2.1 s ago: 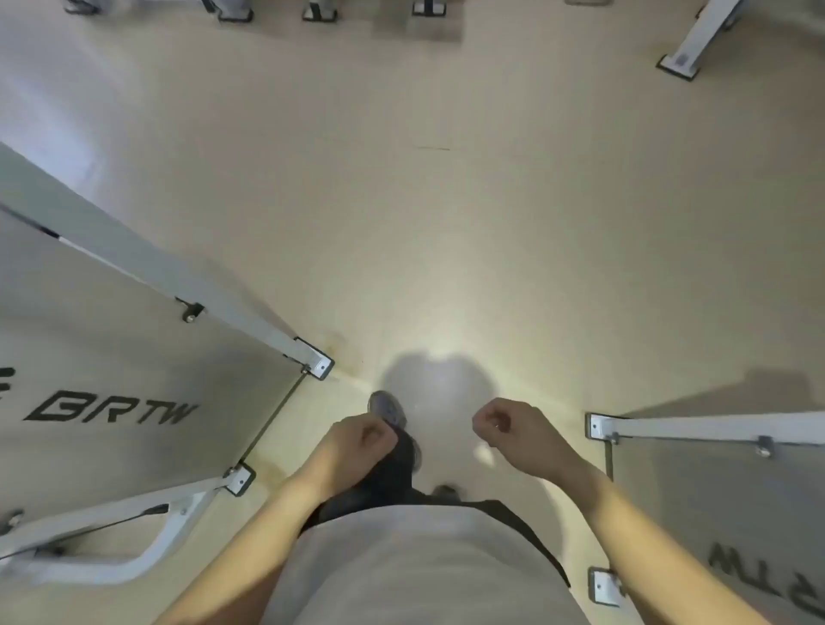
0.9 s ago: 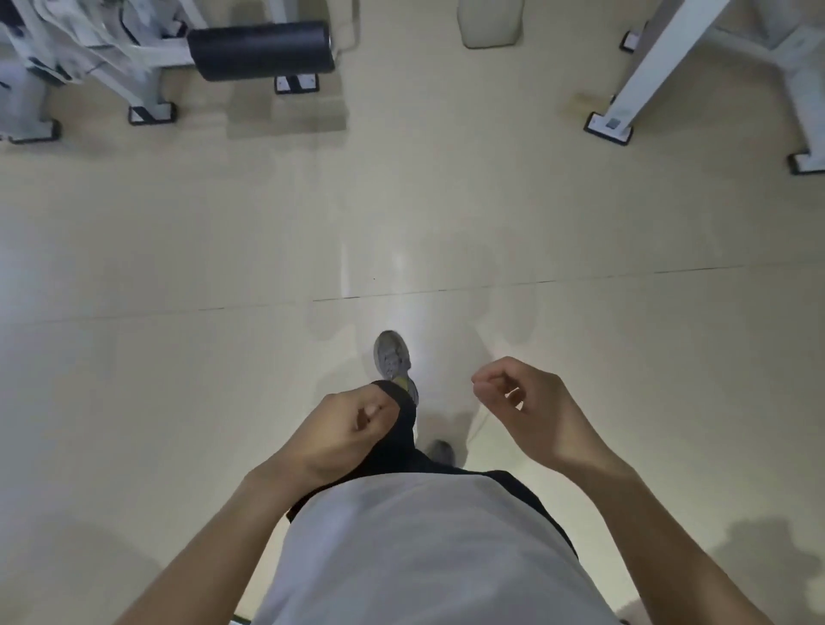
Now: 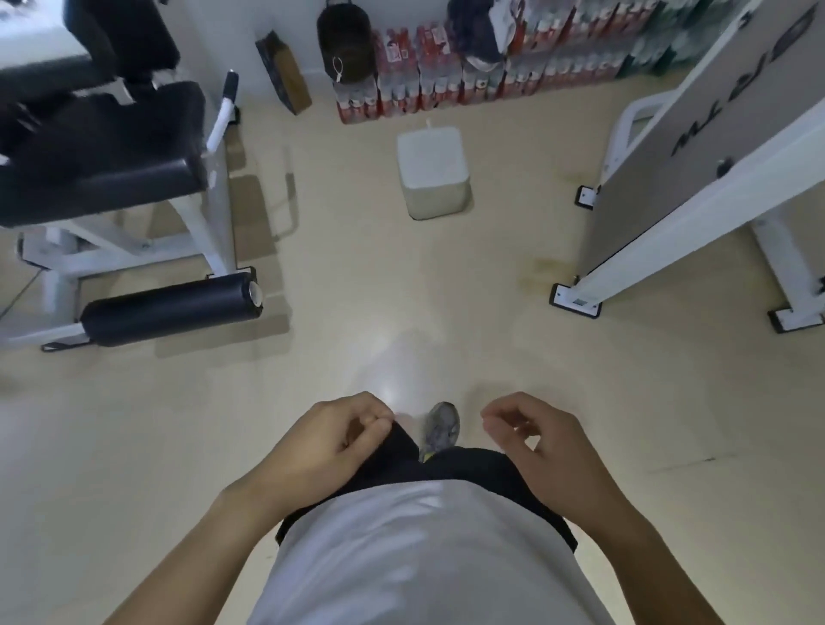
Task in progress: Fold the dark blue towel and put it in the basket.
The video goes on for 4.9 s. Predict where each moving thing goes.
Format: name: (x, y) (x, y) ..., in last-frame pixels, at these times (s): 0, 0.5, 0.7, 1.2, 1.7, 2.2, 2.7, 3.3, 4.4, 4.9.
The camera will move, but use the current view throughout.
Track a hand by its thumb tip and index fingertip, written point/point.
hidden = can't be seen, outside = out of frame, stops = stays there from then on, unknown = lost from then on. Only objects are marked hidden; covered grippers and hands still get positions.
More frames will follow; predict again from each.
dark blue towel: (472, 26) (472, 26) (472, 26) (472, 26) (472, 26) (472, 19) (470, 11) (404, 12) (417, 6) (410, 17)
left hand: (387, 421)/(392, 427) (400, 74)/(406, 84) outside outside outside outside outside outside outside outside
right hand: (489, 422)/(480, 423) (479, 71)/(474, 68) (498, 4)/outside outside outside outside outside outside outside outside

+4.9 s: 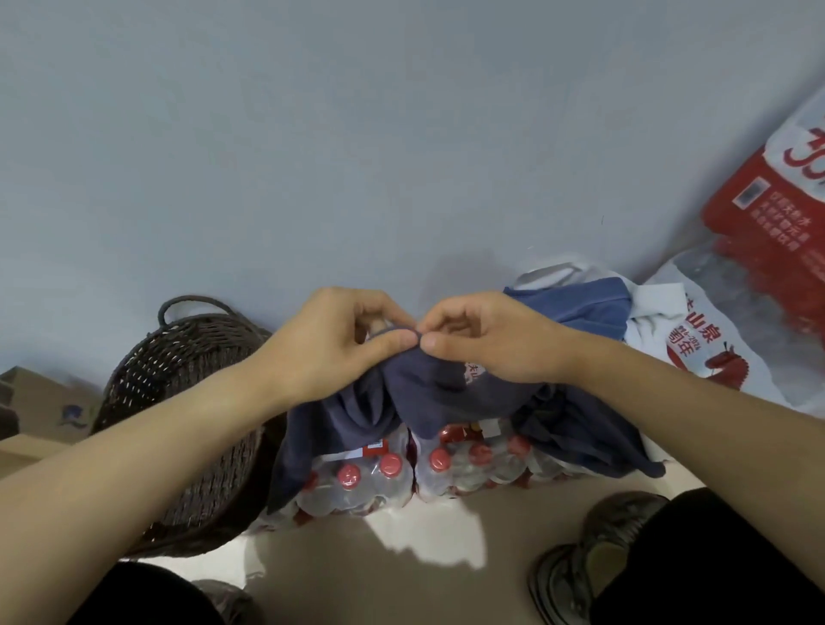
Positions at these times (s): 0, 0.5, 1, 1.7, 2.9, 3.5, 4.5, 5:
dark blue towel: (387, 399) (355, 398) (336, 391) (375, 417) (411, 424) (407, 434) (399, 435) (398, 438)
left hand: (417, 332)/(416, 328) (357, 319)/(353, 326) (339, 304)/(337, 314) (402, 389)/(402, 394) (388, 382)/(372, 370) (411, 361)/(402, 373) (354, 392)/(332, 386) (340, 374)/(306, 369)
right hand: (423, 339)/(416, 341) (430, 405)/(416, 367) (400, 407)/(394, 400) (423, 287)/(407, 300) (431, 343)/(455, 348) (406, 397)/(418, 364) (447, 357)/(464, 360) (469, 339)/(471, 324)

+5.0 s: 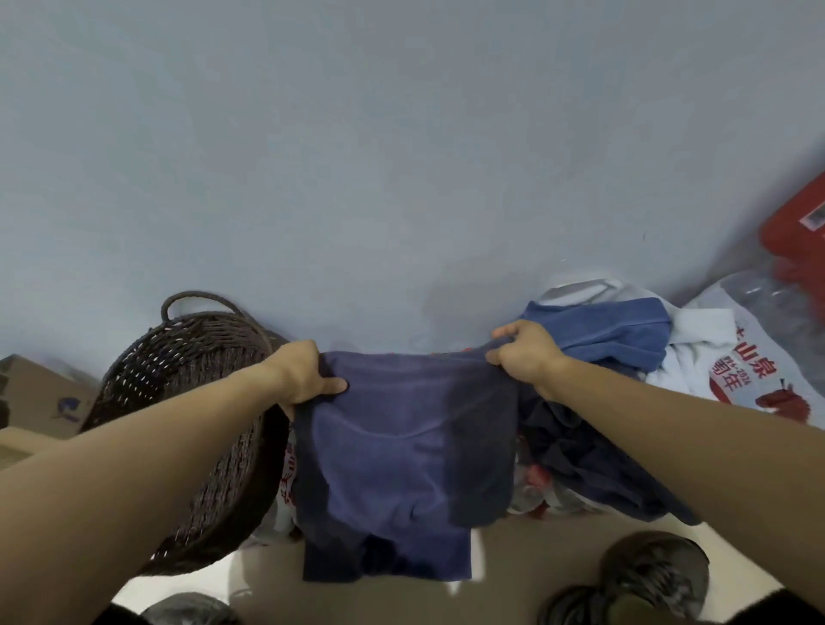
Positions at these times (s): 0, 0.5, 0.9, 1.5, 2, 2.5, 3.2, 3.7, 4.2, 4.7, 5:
dark blue towel: (406, 457) (403, 447) (405, 445) (411, 458) (401, 453) (401, 451) (399, 448) (405, 459) (419, 500) (413, 490) (418, 471)
left hand: (348, 385)/(313, 377) (337, 356)/(318, 356) (347, 365)/(314, 345) (375, 429)/(349, 391) (484, 475)/(487, 428) (484, 478)/(486, 432) (483, 478)/(484, 432) (483, 478)/(484, 431) (484, 456)/(477, 457) (455, 462)/(446, 445) (427, 414)/(429, 408)
right hand: (490, 356)/(492, 339) (482, 344)/(493, 341) (480, 343)/(500, 336) (449, 463)/(460, 417) (486, 503)/(504, 505) (477, 527)/(493, 532) (458, 532)/(466, 537) (499, 620)/(504, 605) (466, 492)/(477, 494) (443, 469)/(447, 460) (504, 515)/(495, 496)

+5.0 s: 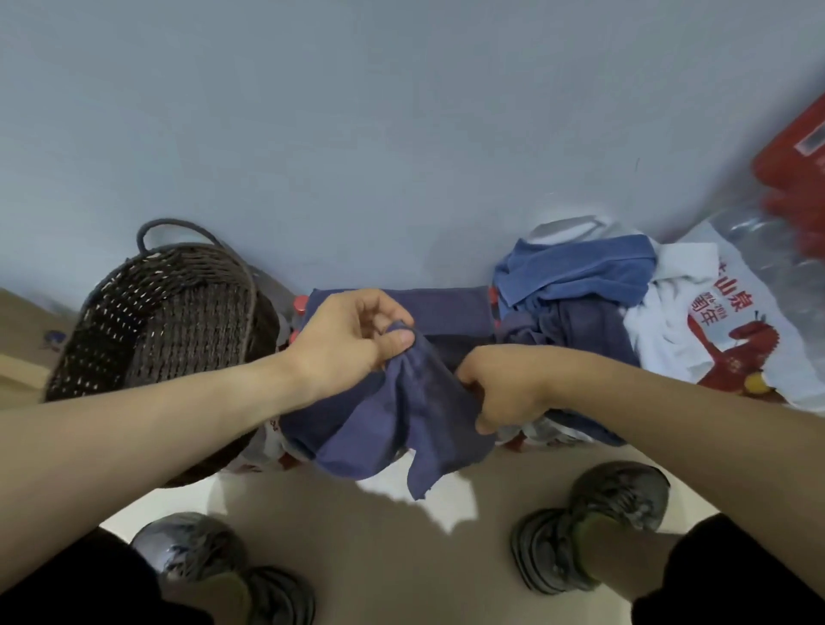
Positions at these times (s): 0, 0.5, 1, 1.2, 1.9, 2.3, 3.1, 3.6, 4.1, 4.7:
dark blue towel: (397, 389) (407, 378) (388, 382) (370, 380) (373, 385) (368, 372) (396, 365) (406, 366) (393, 381) (385, 364)
left hand: (407, 336)/(408, 328) (458, 404)/(431, 364) (421, 317)/(417, 326) (404, 285)/(415, 317) (425, 310)/(416, 318) (397, 271)/(397, 298) (328, 355)/(338, 337) (421, 377)/(401, 373) (359, 422)/(337, 403) (318, 294)/(310, 305)
right hand: (478, 430)/(471, 414) (426, 333)/(442, 343) (412, 276)/(431, 269) (390, 328)/(394, 280) (406, 255)/(427, 317) (398, 269)/(404, 286) (462, 235)/(463, 269) (420, 261)/(429, 289) (467, 363)/(504, 379) (484, 282)/(488, 305)

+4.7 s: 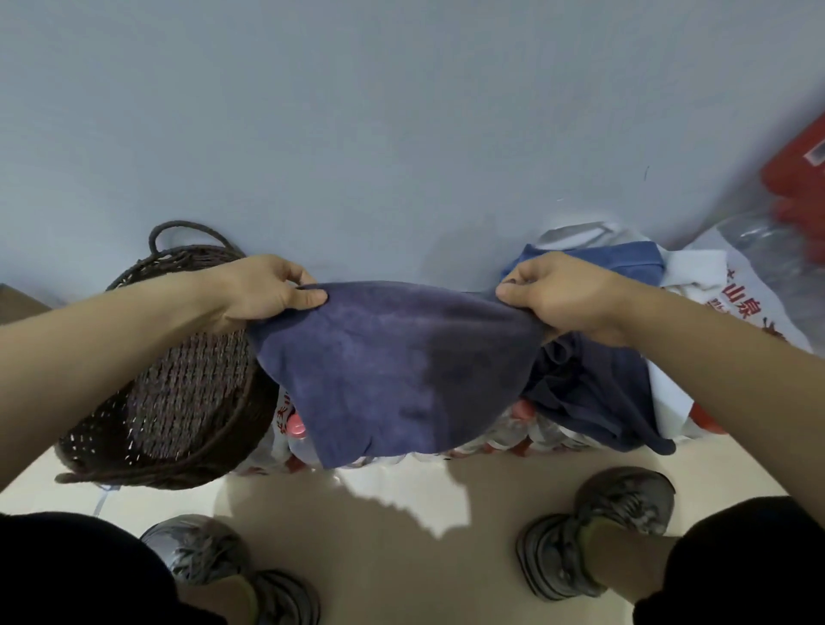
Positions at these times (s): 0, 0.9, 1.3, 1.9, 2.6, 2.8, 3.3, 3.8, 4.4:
dark blue towel: (397, 367) (403, 371) (399, 374) (416, 384) (399, 393) (396, 386) (395, 378) (400, 388) (405, 386)
left hand: (330, 297)/(322, 308) (335, 422)/(313, 416) (341, 445)/(317, 447) (342, 447)/(327, 463) (331, 471)/(313, 456) (329, 472)/(315, 457) (320, 449)/(317, 455) (321, 454)/(323, 478) (324, 484)/(320, 486)
right hand: (497, 287)/(501, 310) (490, 388)/(510, 360) (472, 373)/(495, 375) (523, 423)/(544, 442) (364, 317)/(342, 306) (342, 307)/(340, 309) (321, 290)/(333, 290) (325, 313)/(330, 300) (330, 296)/(328, 295)

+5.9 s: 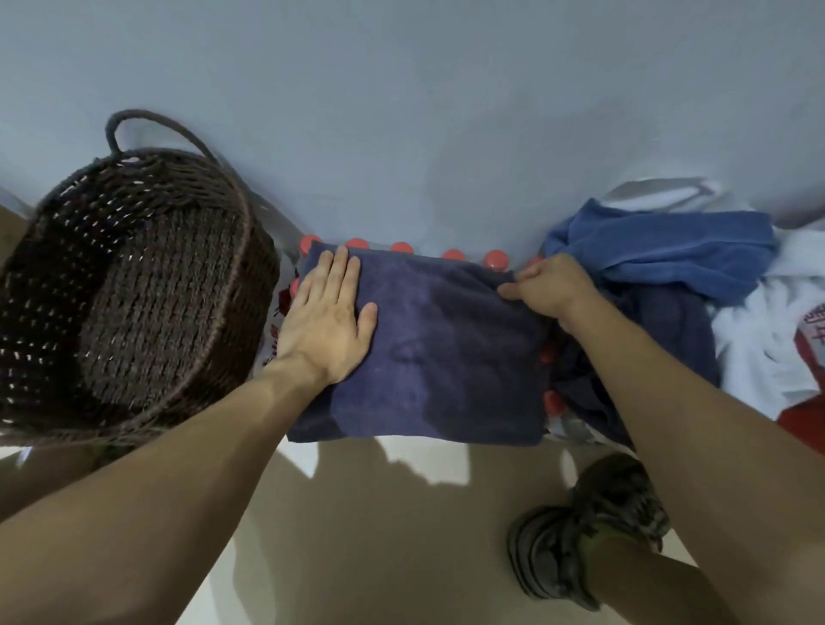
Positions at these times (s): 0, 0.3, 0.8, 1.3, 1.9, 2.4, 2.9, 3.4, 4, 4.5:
dark blue towel: (419, 348) (422, 348) (425, 345) (427, 345) (401, 336) (410, 345) (416, 346) (418, 360) (413, 353) (493, 283)
left hand: (370, 301)/(346, 257) (371, 300)/(348, 257) (371, 300)/(349, 257) (374, 290)/(348, 248) (492, 325)/(494, 280) (494, 324)/(493, 279) (531, 348)/(532, 295) (539, 374)/(528, 385) (502, 356)/(502, 368) (419, 289)/(412, 283)
right hand: (501, 286)/(512, 288) (491, 280)/(510, 285) (518, 242)/(519, 243) (524, 245)/(532, 268) (489, 399)/(502, 389) (512, 453)/(544, 458) (524, 432)/(527, 444) (531, 452)/(546, 453) (510, 356)/(521, 335) (628, 148)/(615, 173)

